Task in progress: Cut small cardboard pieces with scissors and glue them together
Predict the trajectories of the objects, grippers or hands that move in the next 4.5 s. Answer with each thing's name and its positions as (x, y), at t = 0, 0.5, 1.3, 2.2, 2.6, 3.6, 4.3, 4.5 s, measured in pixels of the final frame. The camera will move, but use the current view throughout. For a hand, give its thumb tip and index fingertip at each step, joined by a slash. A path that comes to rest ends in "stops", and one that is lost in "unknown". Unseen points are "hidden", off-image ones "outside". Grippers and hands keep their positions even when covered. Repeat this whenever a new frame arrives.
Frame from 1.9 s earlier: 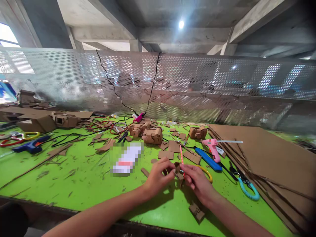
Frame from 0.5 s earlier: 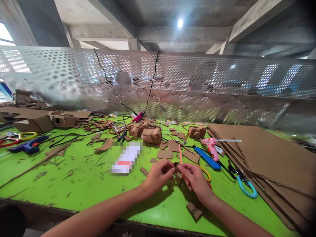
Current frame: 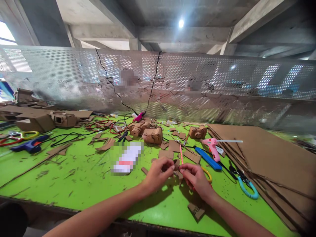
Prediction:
right hand: (177, 169)/(178, 171) (175, 172)/(178, 176) (177, 169)/(179, 175) (178, 168)/(182, 174) (178, 170)/(182, 176) (177, 172)/(177, 177) stops

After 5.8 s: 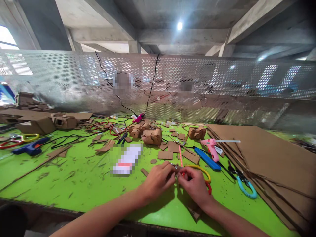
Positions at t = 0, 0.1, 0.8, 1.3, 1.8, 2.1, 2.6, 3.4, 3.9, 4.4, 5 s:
small cardboard ring: (177, 171) (177, 171) (173, 165) (177, 168) (178, 165) (176, 174) (176, 173) (175, 171) (175, 175) stops
left hand: (174, 173)/(176, 174) (173, 173)/(175, 174) (173, 166)/(171, 166) (176, 171)/(174, 173) (174, 167)/(176, 160) (180, 172)/(180, 179) (179, 171)/(179, 177) (173, 170)/(177, 167) (173, 171)/(179, 167) (174, 172)/(179, 167) (176, 175)/(179, 170)
right hand: (178, 175)/(179, 179) (179, 175)/(179, 179) (176, 172)/(176, 174) (176, 171)/(177, 176) (181, 167)/(180, 171) (178, 171)/(177, 180) (179, 169)/(178, 179) (175, 175)/(176, 176) (174, 175)/(176, 176) (174, 176)/(176, 177) (173, 179)/(178, 180)

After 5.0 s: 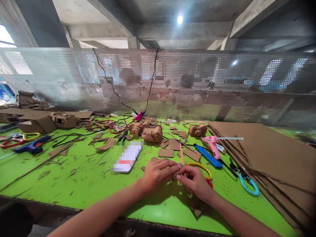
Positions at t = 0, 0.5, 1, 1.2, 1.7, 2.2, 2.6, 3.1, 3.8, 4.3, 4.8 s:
small cardboard ring: (176, 175) (176, 176) (176, 177) (176, 174) (177, 167) (178, 168) (174, 160) (164, 145) stops
scissors with red and yellow handles: (202, 171) (202, 171) (202, 171) (202, 171) (202, 171) (202, 171) (202, 171) (189, 171) (187, 165) (185, 161) (187, 160)
left hand: (177, 174)/(180, 168) (176, 173)/(181, 170) (176, 174)/(181, 169) (176, 172)/(179, 167) (177, 167)/(174, 167) (177, 169)/(177, 163) (174, 158)/(175, 155) (162, 144)/(163, 143) (164, 151)/(158, 142) (165, 153)/(161, 144) (165, 153)/(161, 143)
right hand: (174, 177)/(179, 179) (174, 177)/(179, 179) (175, 176)/(180, 179) (172, 179)/(176, 175) (180, 164)/(178, 161) (181, 165)/(179, 165) (198, 153)/(199, 154) (192, 174)/(192, 168) (184, 167)/(184, 157) (184, 166)/(187, 156) (188, 164)/(188, 157)

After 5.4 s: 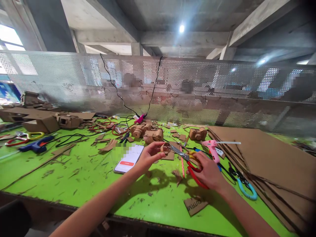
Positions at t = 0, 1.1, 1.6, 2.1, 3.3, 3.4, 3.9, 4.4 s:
left hand: (165, 154)/(165, 144) (162, 153)/(165, 146) (162, 151)/(164, 147) (164, 153)/(166, 147) (163, 152)/(165, 154) (164, 152)/(166, 154) (163, 151)/(162, 154) (166, 154)/(160, 142)
right hand: (188, 167)/(189, 159) (188, 167)/(188, 163) (188, 168)/(189, 160) (188, 168)/(189, 160) (186, 171)/(187, 162) (185, 171)/(186, 162) (186, 172)/(186, 165) (184, 169)/(185, 169)

